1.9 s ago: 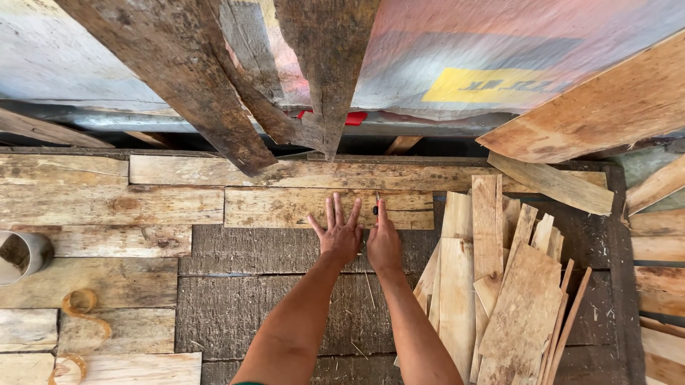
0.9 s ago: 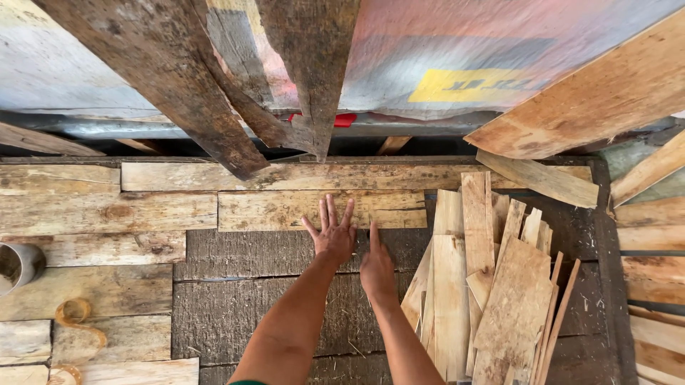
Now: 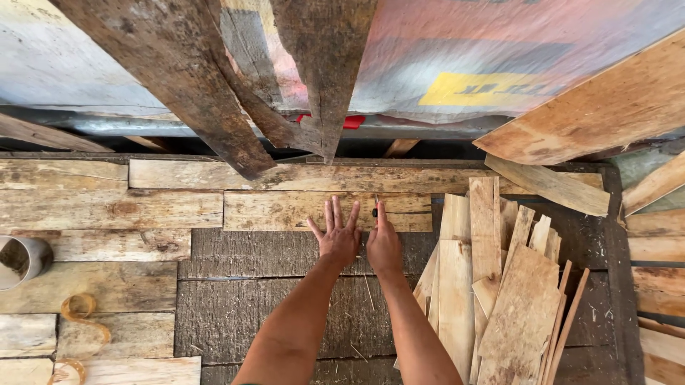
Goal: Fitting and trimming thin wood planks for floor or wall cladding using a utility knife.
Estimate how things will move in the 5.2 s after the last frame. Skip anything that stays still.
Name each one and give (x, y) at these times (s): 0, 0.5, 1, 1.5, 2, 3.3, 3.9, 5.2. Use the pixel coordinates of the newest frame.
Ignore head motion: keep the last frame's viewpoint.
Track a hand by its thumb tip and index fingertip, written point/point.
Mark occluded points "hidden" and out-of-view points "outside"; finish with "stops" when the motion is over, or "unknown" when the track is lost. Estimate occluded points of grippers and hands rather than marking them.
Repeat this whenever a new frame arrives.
red utility knife: (377, 212) (377, 212) (376, 209) (376, 221) (381, 263) (387, 274) stops
small wood offcut: (407, 203) (407, 203) (407, 203) (407, 203) (407, 203) (388, 199) (373, 194) (373, 194)
small wood offcut: (409, 222) (409, 222) (409, 222) (409, 222) (409, 222) (409, 222) (398, 222) (408, 204)
right hand: (376, 226)/(384, 201) (375, 224)/(384, 199) (372, 225)/(383, 199) (374, 237)/(383, 209) (381, 272)/(388, 248) (416, 195)/(428, 180) (415, 213)/(440, 203) (430, 205)/(432, 200)

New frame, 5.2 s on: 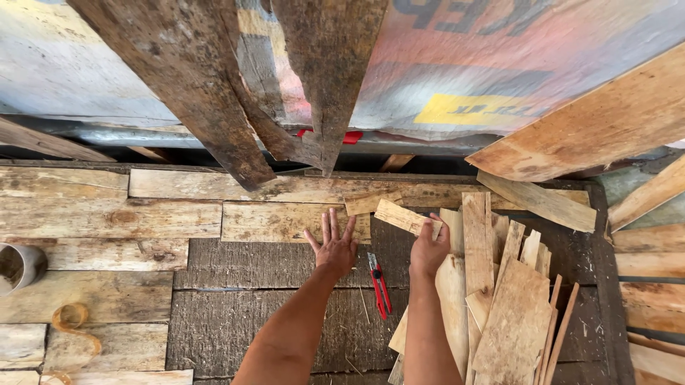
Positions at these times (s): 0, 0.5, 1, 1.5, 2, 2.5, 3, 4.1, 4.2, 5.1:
small wood offcut: (370, 202) (359, 200) (356, 202) (379, 217) (369, 317) (361, 379) outside hidden hidden hidden
small wood offcut: (407, 219) (376, 199) (359, 202) (379, 223) (375, 341) outside outside hidden hidden hidden
left hand: (355, 237)/(353, 214) (356, 236)/(354, 213) (355, 237)/(354, 213) (343, 240)/(349, 217) (351, 290)/(351, 282) (336, 341)/(334, 342) (323, 367)/(315, 366) (335, 382)/(332, 372) (345, 380)/(342, 372) (414, 349)/(407, 331)
right hand: (427, 220)/(428, 214) (385, 200)/(412, 185) (372, 210)/(377, 186) (390, 225)/(396, 222) (375, 312)/(377, 309) (360, 362)/(360, 352) outside outside outside (460, 365)/(478, 339)

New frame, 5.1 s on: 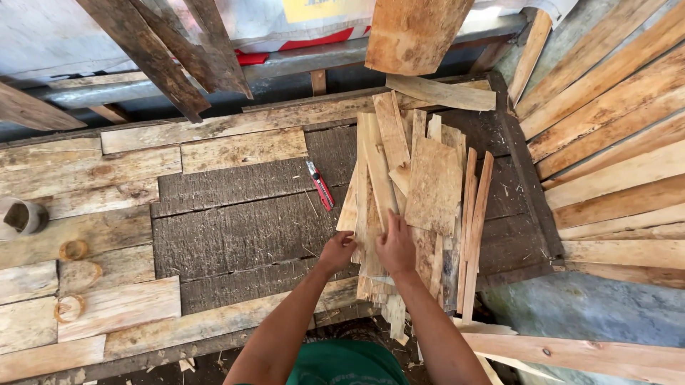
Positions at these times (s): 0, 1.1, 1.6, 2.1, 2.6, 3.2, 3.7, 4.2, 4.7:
pair of pale yellow planks: (380, 197) (378, 203) (368, 206) (359, 199) (428, 192) (437, 195) stops
short plank with dark stain: (349, 205) (349, 205) (349, 205) (351, 204) (354, 203) (336, 187) (338, 192) (419, 199) (414, 204)
wide light wood plank: hidden hidden hidden hidden hidden (349, 190) (352, 190) (355, 190) (330, 181)
left hand: (356, 241)/(351, 233) (357, 242)/(357, 237) (346, 241)/(348, 237) (346, 250)/(346, 241) (367, 229)/(366, 230) (333, 228)/(328, 222) (326, 225)/(329, 222) (344, 225)/(334, 216) (310, 229)/(310, 228)
right hand: (384, 233)/(392, 208) (375, 237)/(385, 222) (376, 230)/(394, 217) (372, 230)/(381, 222) (424, 222)/(425, 219) (393, 221)/(395, 210) (360, 222)/(367, 206) (425, 218)/(436, 204) (390, 217)/(396, 198)

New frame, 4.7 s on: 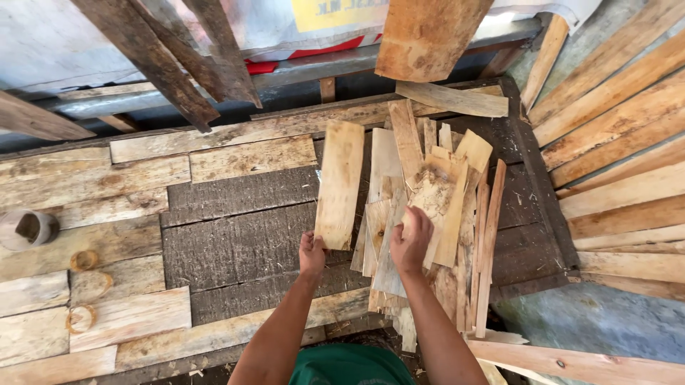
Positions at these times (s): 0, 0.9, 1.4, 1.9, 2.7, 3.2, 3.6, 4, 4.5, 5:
red utility knife: (327, 194) (327, 194) (327, 194) (327, 194) (325, 190) (324, 183) (270, 168) (225, 161) stops
wide light wood plank: (339, 185) (292, 236) (271, 254) (255, 246) (243, 243) stops
left hand: (319, 234)/(320, 233) (291, 248)/(297, 247) (267, 264)/(270, 260) (240, 261)/(248, 265) (238, 218)/(232, 206) (243, 205)/(227, 185) stops
right hand: (401, 224)/(408, 205) (333, 253)/(328, 247) (321, 256)/(320, 250) (316, 244)/(317, 233) (333, 201)/(344, 183) (338, 194)/(345, 180) (284, 176)/(288, 164) (247, 177)/(245, 150) stops

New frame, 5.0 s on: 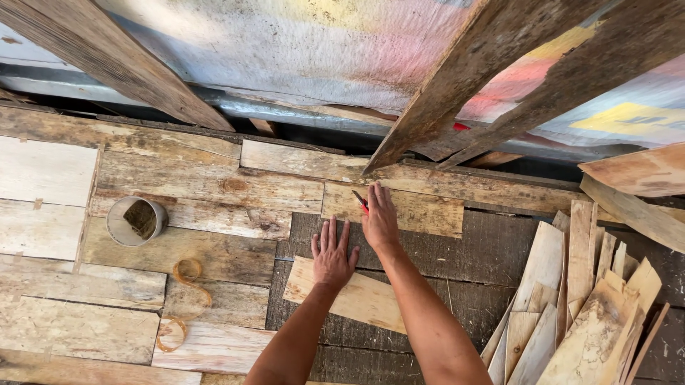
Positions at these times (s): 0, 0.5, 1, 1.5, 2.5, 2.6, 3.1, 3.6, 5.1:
red utility knife: (363, 204) (364, 205) (367, 206) (374, 207) (383, 220) (366, 226) (337, 221) stops
left hand: (357, 246)/(345, 219) (357, 246)/(345, 220) (318, 194)/(333, 175) (335, 203)/(342, 177) (333, 204)/(344, 181) (333, 207)/(344, 182) (331, 210)/(343, 183) (332, 211)/(343, 183) (330, 215)/(343, 182)
right hand: (364, 215)/(372, 184) (364, 215)/(371, 184) (367, 217)/(371, 187) (371, 213)/(378, 187) (381, 225)/(383, 220) (368, 235)/(368, 223) (352, 223)/(337, 214) (354, 223)/(338, 216) (357, 222)/(336, 214)

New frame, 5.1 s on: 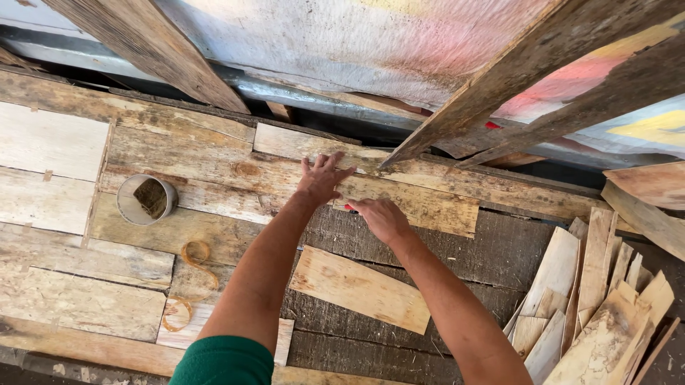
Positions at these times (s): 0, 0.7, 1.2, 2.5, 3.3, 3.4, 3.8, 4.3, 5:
red utility knife: (350, 207) (351, 207) (349, 206) (367, 210) (391, 214) (395, 214) (396, 217) (394, 215) (413, 219)
left hand: (342, 201)/(356, 168) (341, 200)/(356, 167) (340, 199)/(355, 166) (340, 199)/(356, 166) (340, 198)/(356, 166) (341, 198)/(356, 166) (351, 201)/(369, 186) (369, 213)/(371, 185) (370, 213)/(371, 184)
right hand: (369, 209)/(348, 200) (371, 213)/(352, 201) (368, 214)/(352, 199) (387, 217)/(367, 202) (413, 220)/(392, 206) (416, 220)/(396, 205) (421, 223)/(398, 210) (417, 221)/(397, 209) (437, 226)/(415, 213)

